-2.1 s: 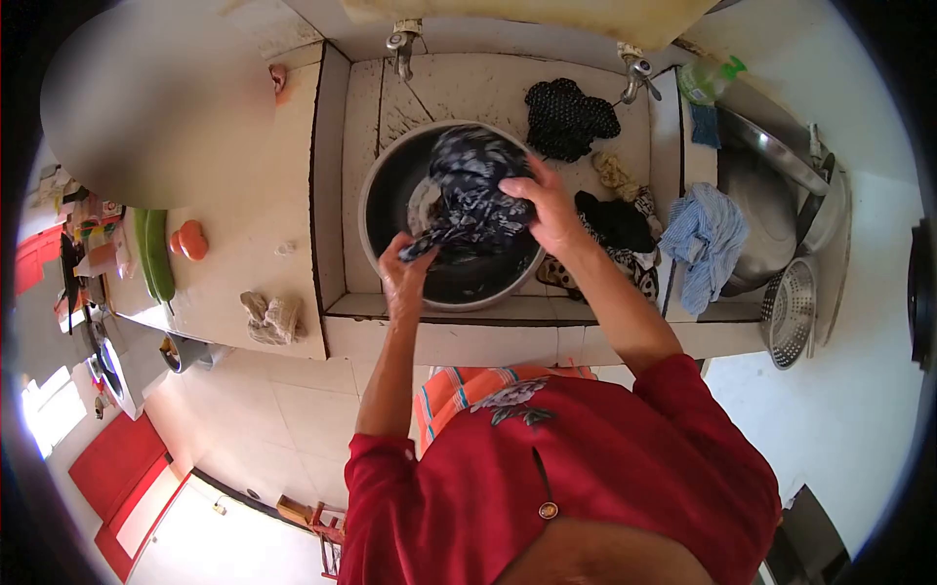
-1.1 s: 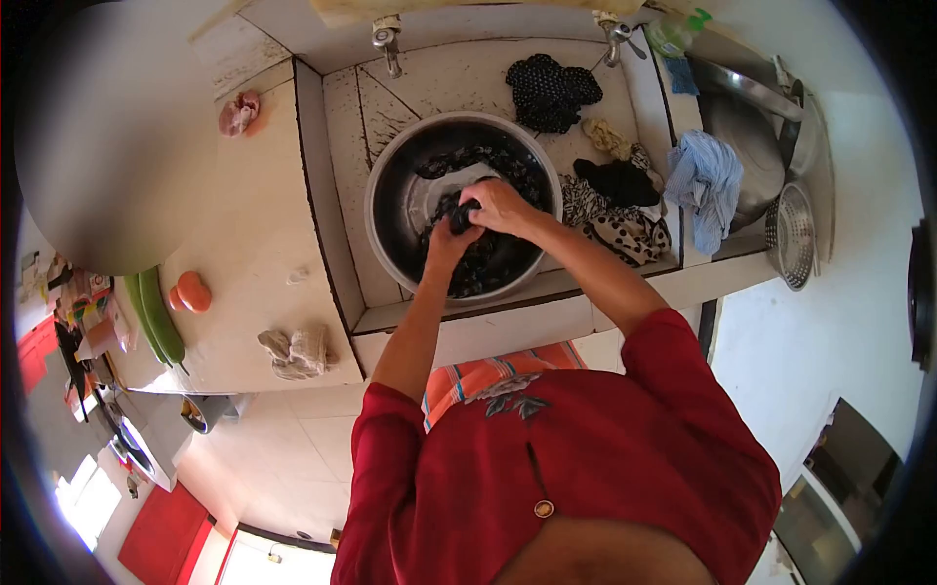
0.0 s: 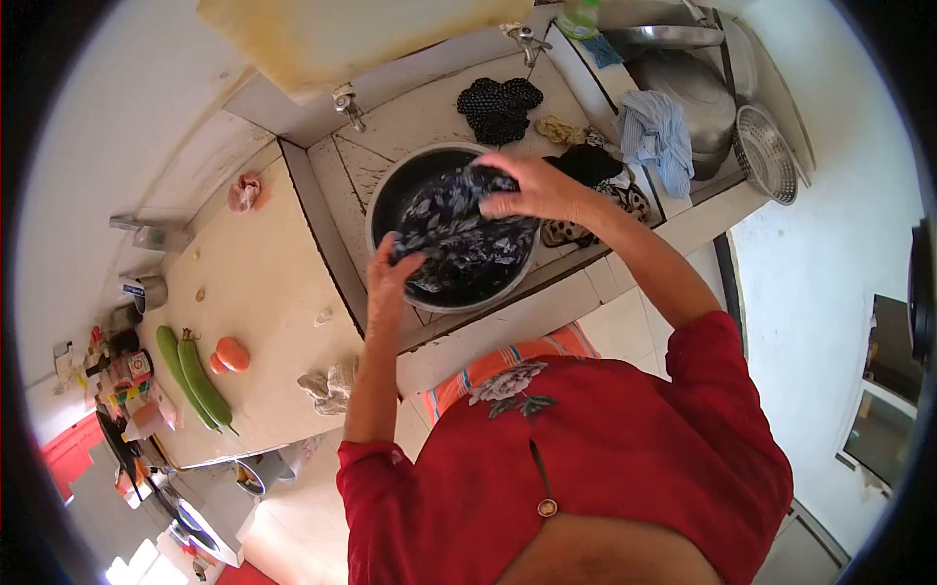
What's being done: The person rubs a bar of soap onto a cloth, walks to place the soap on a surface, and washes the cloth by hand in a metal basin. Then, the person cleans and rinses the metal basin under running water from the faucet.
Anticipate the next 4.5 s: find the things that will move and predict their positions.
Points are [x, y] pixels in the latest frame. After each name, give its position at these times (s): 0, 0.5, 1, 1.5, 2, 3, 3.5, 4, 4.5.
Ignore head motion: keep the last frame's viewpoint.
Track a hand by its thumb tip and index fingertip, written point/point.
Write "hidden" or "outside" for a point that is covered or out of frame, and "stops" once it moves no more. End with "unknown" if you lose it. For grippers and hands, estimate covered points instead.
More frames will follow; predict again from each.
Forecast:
dark floral cloth: [454, 227] [438, 233] [454, 228] [445, 254] [436, 244] [454, 249] [468, 249] [443, 247] [477, 232]
left hand: [421, 253]/[415, 236] [392, 225]/[416, 213] [410, 235]/[426, 215] [403, 224]/[426, 221] [389, 244]/[391, 223] [419, 224]/[434, 220] [445, 232]/[443, 229] [382, 231]/[401, 224] [429, 231]/[437, 226]
right hand: [491, 210]/[481, 174] [459, 203]/[445, 188] [409, 261]/[410, 238] [419, 208]/[421, 194] [474, 241]/[462, 218] [416, 216]/[420, 214] [424, 205]/[440, 208] [480, 216]/[472, 212] [409, 240]/[416, 238]

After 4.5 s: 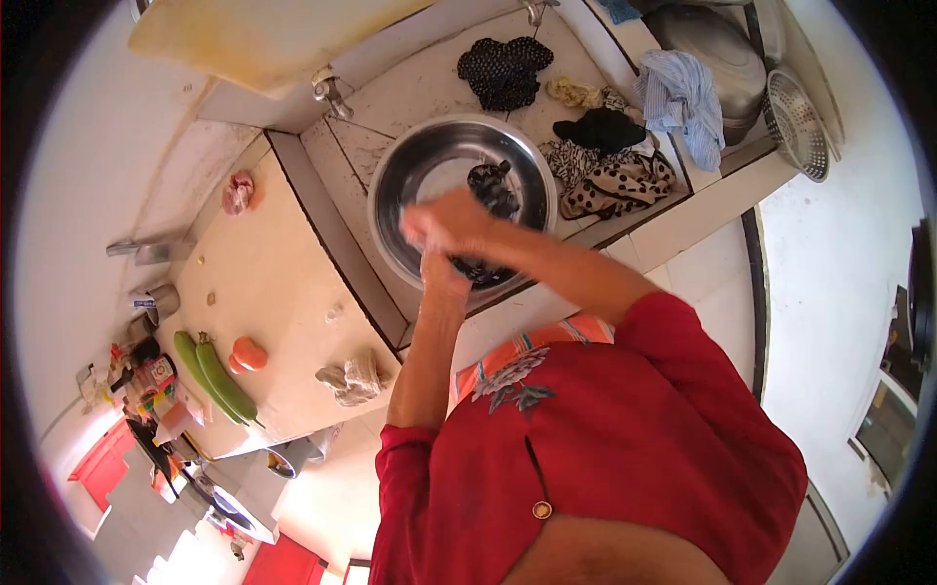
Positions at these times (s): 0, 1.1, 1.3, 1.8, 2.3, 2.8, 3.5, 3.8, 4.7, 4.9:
dark floral cloth: [486, 219] [488, 241] [483, 240] [487, 208] [482, 221] [483, 203] [490, 232] [481, 231] [518, 167] [543, 94]
left hand: [433, 222]/[443, 213] [455, 228]/[466, 218] [445, 219]/[461, 212] [439, 235]/[453, 230] [458, 216]/[467, 216] [473, 224]/[475, 214] [455, 227]/[451, 222] [436, 233]/[448, 231] [471, 181]/[447, 166] [425, 258]/[392, 256]
right hand: [410, 238]/[418, 233] [445, 189]/[455, 189] [457, 205]/[465, 208] [439, 240]/[449, 223] [501, 269]/[498, 247] [466, 246]/[452, 235] [464, 197]/[469, 190] [483, 209]/[471, 179] [530, 122]/[507, 136] [565, 55]/[543, 64]

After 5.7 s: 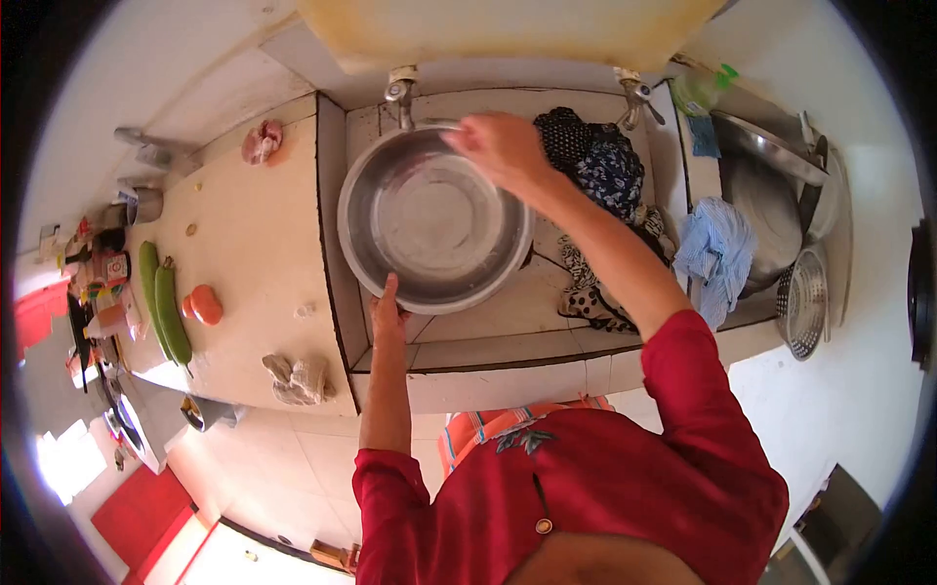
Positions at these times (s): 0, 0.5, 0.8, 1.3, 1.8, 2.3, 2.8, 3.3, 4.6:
round metal basin: [435, 218] [437, 212] [437, 212] [437, 212] [437, 212] [437, 212] [437, 212] [420, 190] [401, 194]
left hand: [393, 279]/[388, 281] [393, 242]/[401, 238] [421, 147]/[435, 151] [416, 108]/[440, 105] [419, 139]/[453, 143] [442, 135]/[460, 138] [393, 278]/[365, 262] [400, 269]/[396, 257] [411, 280]/[393, 269]
right hand: [449, 138]/[470, 144] [416, 125]/[425, 131] [419, 122]/[431, 123] [419, 122]/[424, 122] [411, 124]/[404, 137] [404, 172]/[404, 161] [461, 176]/[462, 171] [395, 282]/[393, 260] [471, 246]/[455, 232]

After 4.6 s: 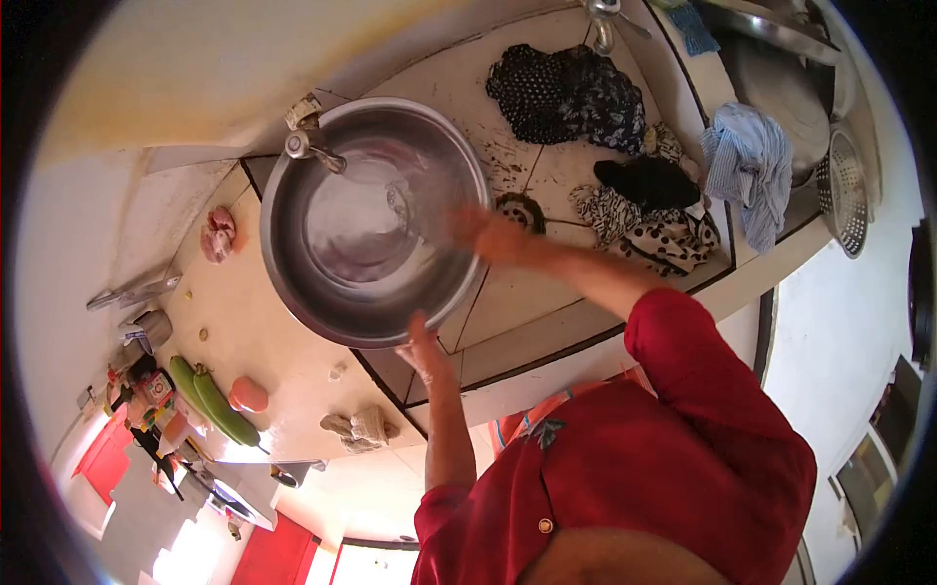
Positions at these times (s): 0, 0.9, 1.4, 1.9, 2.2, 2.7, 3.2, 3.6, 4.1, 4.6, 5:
round metal basin: [375, 222] [398, 220] [490, 266] [483, 249] [465, 219] [459, 251] [488, 263] [470, 264] [463, 241] [388, 274] [510, 170]
left hand: [422, 313]/[401, 305] [436, 314]/[409, 303] [462, 359]/[457, 360] [477, 343]/[481, 351] [443, 306]/[442, 305] [454, 209]/[418, 195] [403, 262]/[374, 236] [573, 238]/[570, 192] [372, 291]/[360, 283] [393, 388]/[380, 387] [428, 196]/[422, 204]
right hand: [474, 244]/[450, 235] [489, 261]/[464, 254] [552, 175]/[522, 174] [432, 158]/[440, 157] [569, 171]/[546, 138] [535, 280]/[535, 247] [578, 269]/[570, 252] [561, 266]/[553, 253] [546, 194]/[538, 185] [377, 174]/[386, 149] [552, 140]/[548, 107]

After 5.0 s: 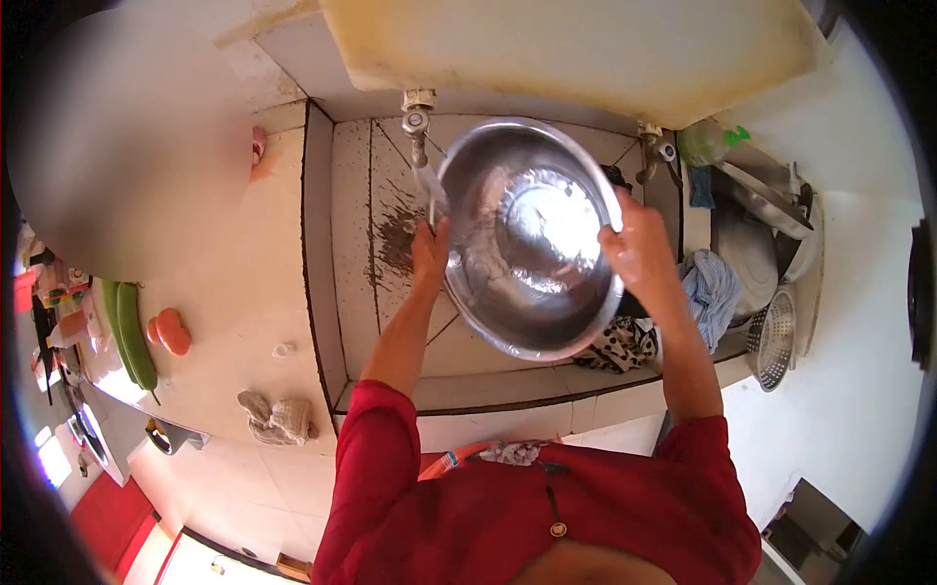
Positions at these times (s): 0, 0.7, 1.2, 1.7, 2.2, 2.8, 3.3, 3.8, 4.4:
round metal basin: [530, 238] [373, 287] [504, 255] [441, 264] [382, 308] [406, 334] [466, 317] [517, 333] [704, 393]
left hand: [443, 229]/[432, 233] [325, 370]/[320, 390] [433, 195]/[426, 184] [388, 326]/[377, 307] [375, 426]/[319, 394] [389, 444]/[344, 425] [385, 383]/[387, 370] [382, 381]/[385, 362] [649, 356]/[649, 346]
right hand: [605, 230]/[608, 207] [436, 214]/[438, 205] [585, 294]/[595, 308] [528, 269]/[531, 277] [440, 179]/[442, 172] [478, 269]/[480, 255] [539, 353]/[535, 336] [578, 423]/[575, 409] [679, 475]/[676, 465]

